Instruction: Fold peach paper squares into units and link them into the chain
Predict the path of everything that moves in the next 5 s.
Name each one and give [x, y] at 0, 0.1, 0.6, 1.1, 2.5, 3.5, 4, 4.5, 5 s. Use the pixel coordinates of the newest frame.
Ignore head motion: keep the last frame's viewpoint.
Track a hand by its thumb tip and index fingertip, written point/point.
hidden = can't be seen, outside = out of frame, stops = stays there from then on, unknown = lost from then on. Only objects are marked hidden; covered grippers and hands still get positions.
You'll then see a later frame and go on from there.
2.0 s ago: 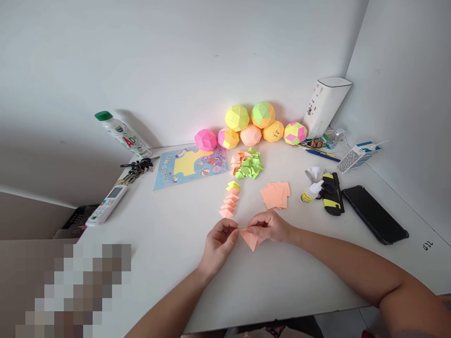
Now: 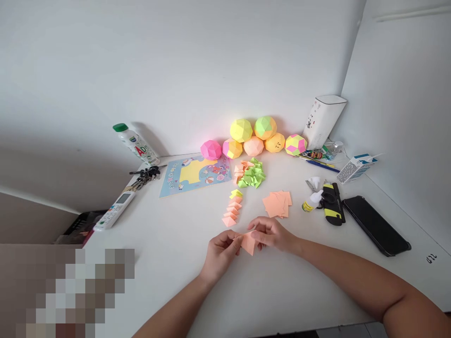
left hand: [241, 236]/[241, 245] [240, 235]/[243, 238] [241, 233]/[239, 224] [239, 234]/[238, 224] [244, 241]/[245, 229] [246, 242]/[248, 234] [245, 240]/[249, 241] stops
right hand: [252, 234]/[249, 232] [251, 234]/[244, 234] [252, 233]/[243, 226] [252, 235]/[248, 231] [250, 237]/[246, 235] [249, 239]/[245, 240] [249, 239]/[244, 236] [249, 238]/[248, 240] [249, 238]/[248, 240]

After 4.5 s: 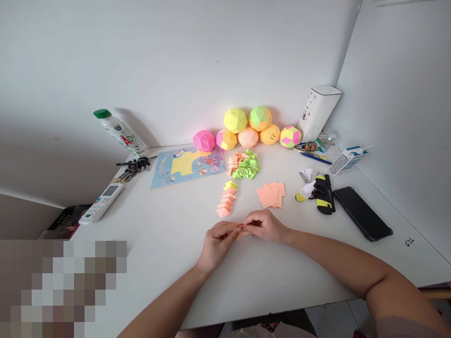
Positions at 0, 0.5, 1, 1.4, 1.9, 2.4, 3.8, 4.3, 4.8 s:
left hand: [240, 229]/[244, 229] [240, 229]/[245, 228] [241, 229]/[244, 232] [240, 231]/[245, 231] [240, 231]/[246, 232] [240, 230]/[245, 235] [237, 230]/[241, 234] [235, 226]/[234, 231] [234, 226]/[231, 222]

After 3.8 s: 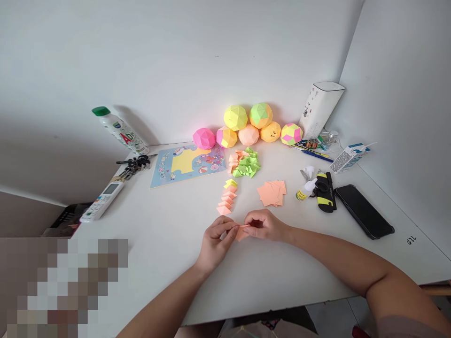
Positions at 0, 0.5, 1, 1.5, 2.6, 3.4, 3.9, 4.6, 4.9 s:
left hand: [238, 228]/[242, 233] [236, 224]/[234, 230] [235, 224]/[231, 220] [242, 230]/[241, 220] [240, 230]/[242, 220] [241, 230]/[243, 220] [241, 229]/[245, 224] [240, 226]/[241, 230] [240, 227]/[243, 226]
right hand: [245, 231]/[248, 232] [246, 225]/[247, 223] [246, 227]/[249, 230] [247, 225]/[240, 217] [245, 226]/[242, 224] [246, 228]/[241, 225] [245, 228]/[241, 227] [244, 231]/[239, 224] [245, 232]/[241, 224]

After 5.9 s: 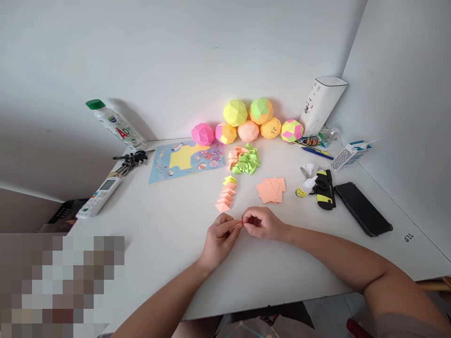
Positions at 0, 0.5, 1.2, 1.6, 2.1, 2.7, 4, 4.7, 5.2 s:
left hand: [240, 227]/[247, 223] [239, 224]/[246, 223] [239, 225]/[245, 225] [238, 225]/[245, 224] [240, 226]/[242, 230] [241, 225]/[240, 231] [235, 218]/[237, 230] stops
right hand: [245, 227]/[246, 227] [244, 223]/[241, 216] [243, 224]/[244, 224] [243, 224]/[244, 224] [243, 225]/[244, 227] [243, 225]/[246, 228] [246, 229]/[241, 225] [249, 222]/[245, 225] [246, 229]/[243, 230]

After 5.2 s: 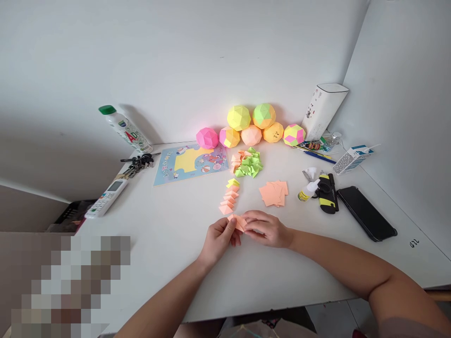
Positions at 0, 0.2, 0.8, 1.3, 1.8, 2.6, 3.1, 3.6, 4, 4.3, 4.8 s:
left hand: [236, 219]/[239, 234] [235, 218]/[235, 238] [237, 220]/[240, 241] [239, 218]/[245, 231] [243, 224]/[246, 225] [243, 224]/[243, 219] [245, 231]/[245, 216] [246, 229]/[247, 236] [245, 227]/[241, 239] stops

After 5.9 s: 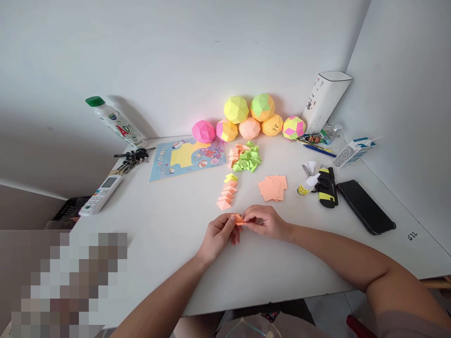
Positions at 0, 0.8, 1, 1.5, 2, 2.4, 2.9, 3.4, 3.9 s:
left hand: [236, 216]/[243, 221] [240, 220]/[244, 219] [242, 224]/[245, 212] [241, 226]/[244, 211] [240, 228]/[245, 213] [235, 231]/[243, 214] [240, 221]/[240, 226] [238, 216]/[240, 224] [240, 219]/[237, 228]

